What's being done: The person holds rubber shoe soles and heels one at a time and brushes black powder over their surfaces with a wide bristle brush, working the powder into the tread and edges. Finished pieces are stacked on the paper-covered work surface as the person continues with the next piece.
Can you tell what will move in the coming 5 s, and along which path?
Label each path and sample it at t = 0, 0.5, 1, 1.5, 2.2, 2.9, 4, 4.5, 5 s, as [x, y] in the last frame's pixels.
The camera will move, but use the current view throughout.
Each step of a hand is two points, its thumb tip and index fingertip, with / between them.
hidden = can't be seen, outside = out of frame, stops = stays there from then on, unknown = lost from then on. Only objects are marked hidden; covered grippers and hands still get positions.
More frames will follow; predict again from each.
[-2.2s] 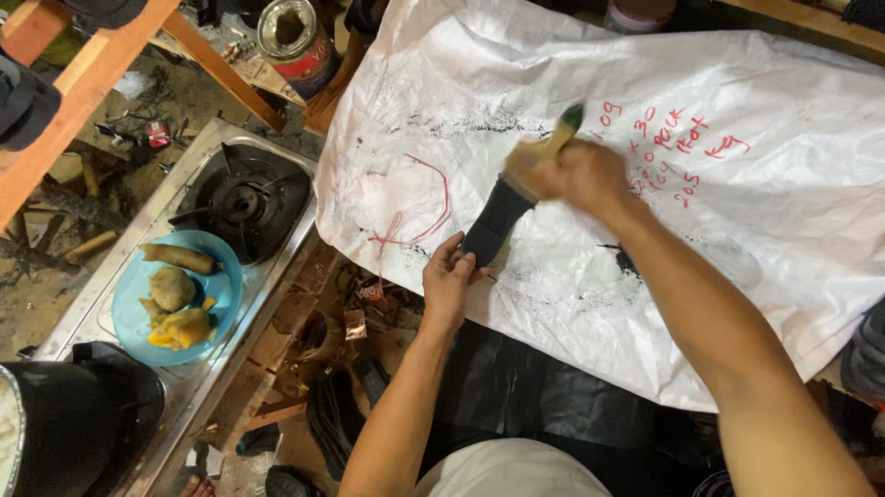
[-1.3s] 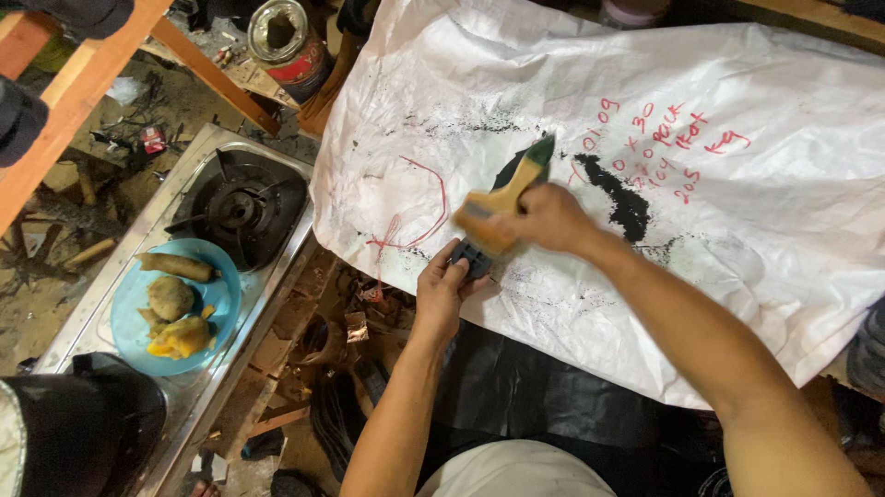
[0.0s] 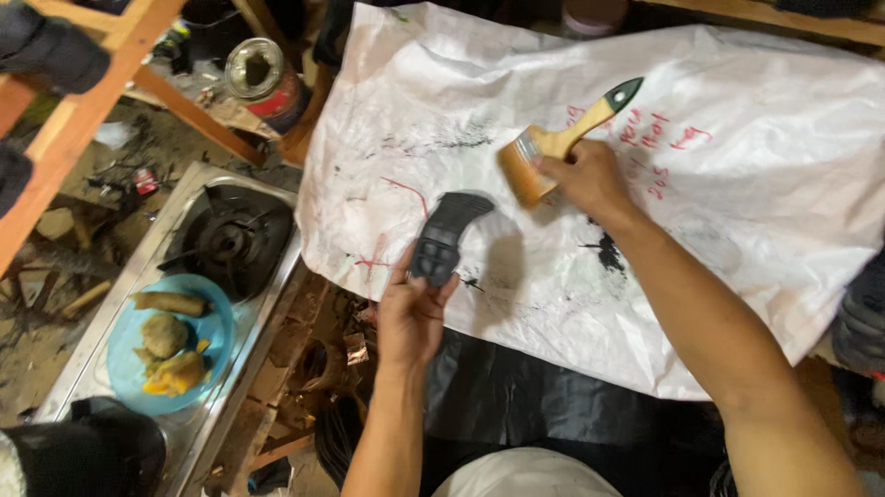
wide bristle brush with green-tipped wooden handle: [550, 149] [534, 204] [521, 207] stops
black rubber shoe sole: [447, 235] [490, 228] outside [864, 235] hidden hidden hidden hidden hidden
stack of black rubber soles: [864, 318] [864, 318] [864, 318] [830, 282] [882, 286] [632, 357] [570, 360] [606, 375] [568, 341]
left hand: [426, 282]/[417, 238] [484, 298]/[464, 227] [588, 349]/[604, 309] [514, 343]/[528, 318] [532, 344]/[548, 318] [615, 427]/[596, 334] [559, 379]/[565, 323] [601, 406]/[583, 332] [516, 303]/[546, 286]
right hand: [536, 161]/[546, 160] [555, 200]/[514, 244] outside [838, 248]/[850, 282] outside [605, 423]/[668, 362] [606, 455]/[652, 380] [587, 428]/[625, 356] [554, 446]/[635, 377]

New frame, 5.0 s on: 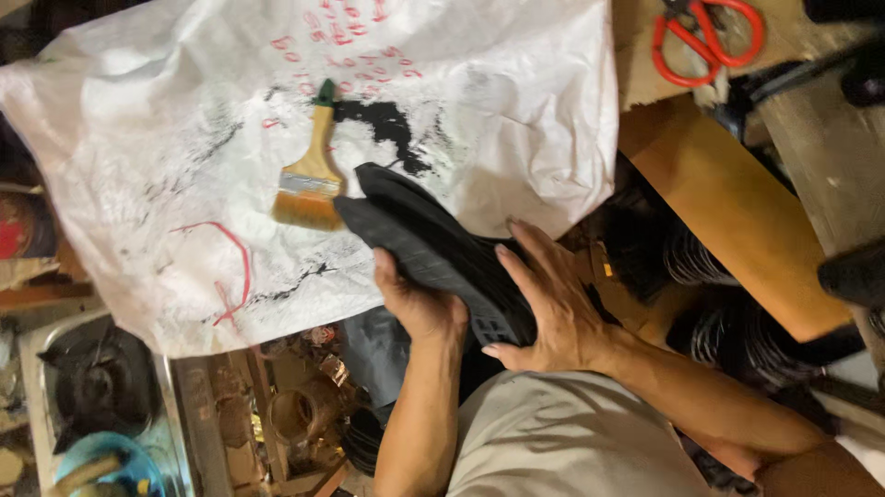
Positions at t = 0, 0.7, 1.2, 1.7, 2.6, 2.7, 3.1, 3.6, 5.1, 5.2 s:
wide bristle brush with green-tipped wooden handle: [314, 164] [314, 164] [314, 164] [314, 164] [314, 164] [314, 164] [314, 164] [314, 164] [282, 183] [252, 256]
stack of black rubber soles: [440, 255] [696, 334] [688, 453] outside outside outside outside hidden hidden hidden
left hand: [375, 256]/[399, 218] [611, 245]/[628, 258] [625, 291]/[614, 241] [589, 240]/[606, 209] [561, 270]/[571, 239] [538, 271]/[551, 240] [451, 304]/[457, 271] [339, 340]/[334, 322] [331, 316]/[345, 311] [332, 316]/[345, 310]
right hand: [491, 350]/[503, 247] [723, 457]/[711, 345] [714, 491]/[685, 460] outside [634, 484]/[622, 482] [632, 485]/[620, 484] [645, 484]/[636, 490] [638, 276]/[636, 253] [281, 161]/[281, 157] [260, 241]/[261, 234]

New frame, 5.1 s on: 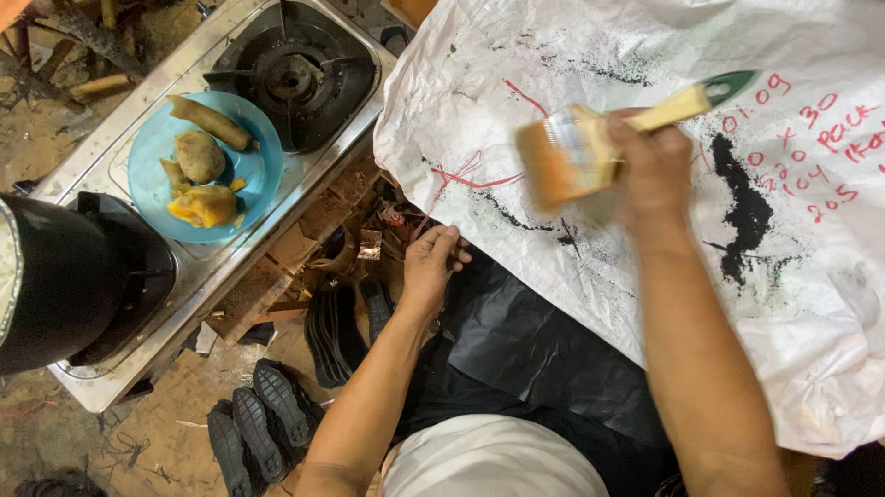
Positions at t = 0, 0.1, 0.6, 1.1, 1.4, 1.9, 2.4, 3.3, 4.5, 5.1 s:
wide bristle brush with green-tipped wooden handle: [606, 141] [519, 153] [553, 194] [544, 135] [724, 123] [750, 181] [738, 250] [740, 296] hidden [861, 399]
red plastic string: [514, 174] [514, 174] [588, 123] [588, 61] [617, 55] [618, 61] [618, 61] hidden hidden hidden
stack of black rubber soles: [333, 334] [333, 334] [333, 334] [333, 334] [333, 334] [333, 334] [333, 334] [333, 334] [344, 305] [379, 313]
left hand: [452, 230]/[462, 238] [453, 231]/[464, 238] [455, 229]/[465, 237] [453, 233]/[463, 242] [451, 240]/[460, 255] [441, 235]/[445, 246] [537, 112]/[523, 85] [406, 376]/[401, 365] [406, 325]/[388, 330] [418, 331]/[377, 332]
right hand: [612, 119]/[610, 114] [518, 141]/[520, 136] [536, 193]/[545, 191] [544, 134]/[550, 130] [705, 106]/[713, 107] [738, 174]/[751, 167] [737, 245]/[747, 238] [763, 330]/[773, 323] unknown

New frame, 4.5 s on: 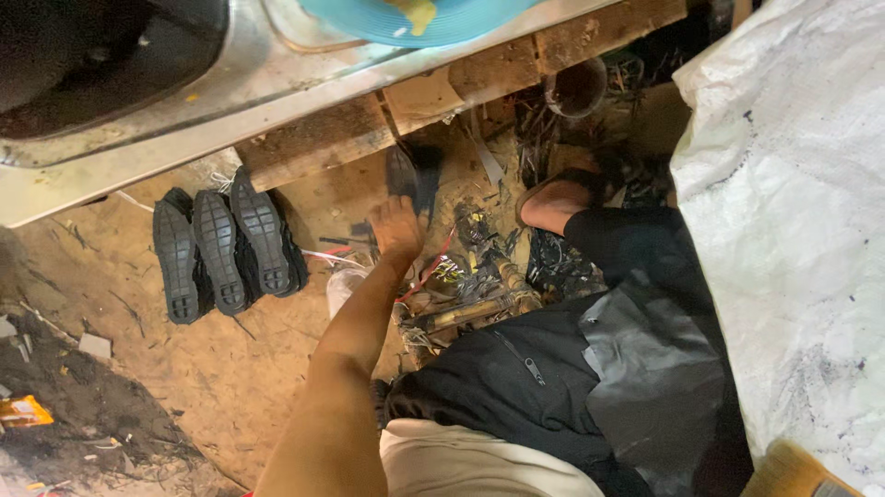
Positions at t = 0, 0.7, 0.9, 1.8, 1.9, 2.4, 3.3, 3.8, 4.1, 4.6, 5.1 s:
wide bristle brush with green-tipped wooden handle: hidden [799, 495] [738, 492] [741, 489] [742, 488] [715, 475] [732, 463] [732, 439] [738, 455] [871, 445] outside
stack of black rubber soles: [411, 179] [431, 199] [443, 207] [448, 218] [447, 215] [456, 231] outside outside stops
black rubber shoe sole: hidden hidden hidden hidden hidden hidden outside outside outside outside [782, 230]
left hand: [426, 202]/[402, 195] [430, 211]/[383, 186] [432, 206]/[393, 181] [435, 228]/[404, 189] [435, 223]/[399, 183] [436, 222]/[418, 218] outside outside outside outside [691, 209]/[703, 186]

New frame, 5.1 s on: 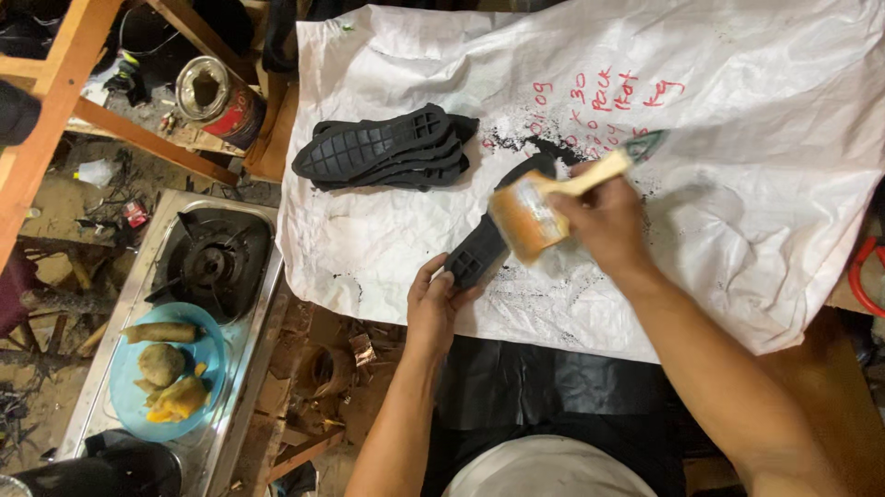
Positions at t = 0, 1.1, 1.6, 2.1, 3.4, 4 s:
wide bristle brush with green-tipped wooden handle: [560, 197] [514, 186] [536, 142] [490, 261] [563, 157] [518, 157]
black rubber shoe sole: [498, 224] [503, 219] [502, 219] [509, 201] [478, 205] [494, 221]
left hand: [448, 274]/[450, 257] [460, 274]/[461, 254] [458, 284]/[455, 263] [459, 273]/[456, 252] [448, 266]/[453, 251] [461, 281]/[468, 267]
right hand: [553, 201]/[568, 180] [511, 195]/[519, 187] [526, 136]/[549, 147] [518, 251]/[515, 236] [555, 164]/[557, 155] [508, 169]/[523, 163]

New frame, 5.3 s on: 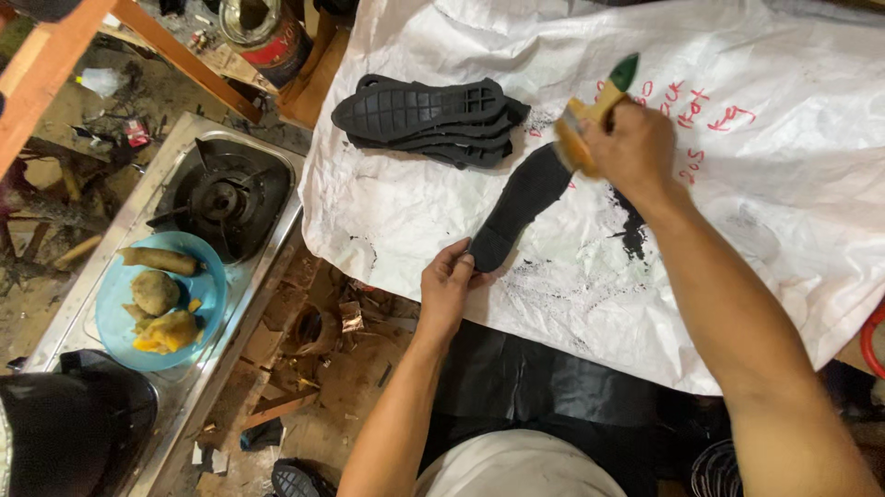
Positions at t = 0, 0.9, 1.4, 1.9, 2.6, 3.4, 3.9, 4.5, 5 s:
wide bristle brush with green-tipped wooden handle: [592, 124] [535, 178] [538, 195] [590, 123] outside outside outside [800, 287] [644, 214]
black rubber shoe sole: [520, 207] [501, 221] [509, 213] [508, 217] [759, 290] outside stops
black rubber shoe sole: [418, 108] [418, 108] [418, 108] [418, 108] [418, 108] [418, 108] [420, 109] [437, 77] [510, 224]
left hand: [470, 255]/[471, 238] [460, 268]/[467, 254] [464, 270]/[471, 250] [461, 268]/[467, 248] [573, 357]/[590, 308] [522, 302]/[530, 277] [487, 151]/[493, 107] [378, 60]/[352, 39] [453, 264]/[448, 249]
right hand: [573, 128]/[592, 135] [534, 180]/[546, 179] [520, 214]/[522, 210] [584, 129]/[598, 126] [790, 321]/outside outside unknown

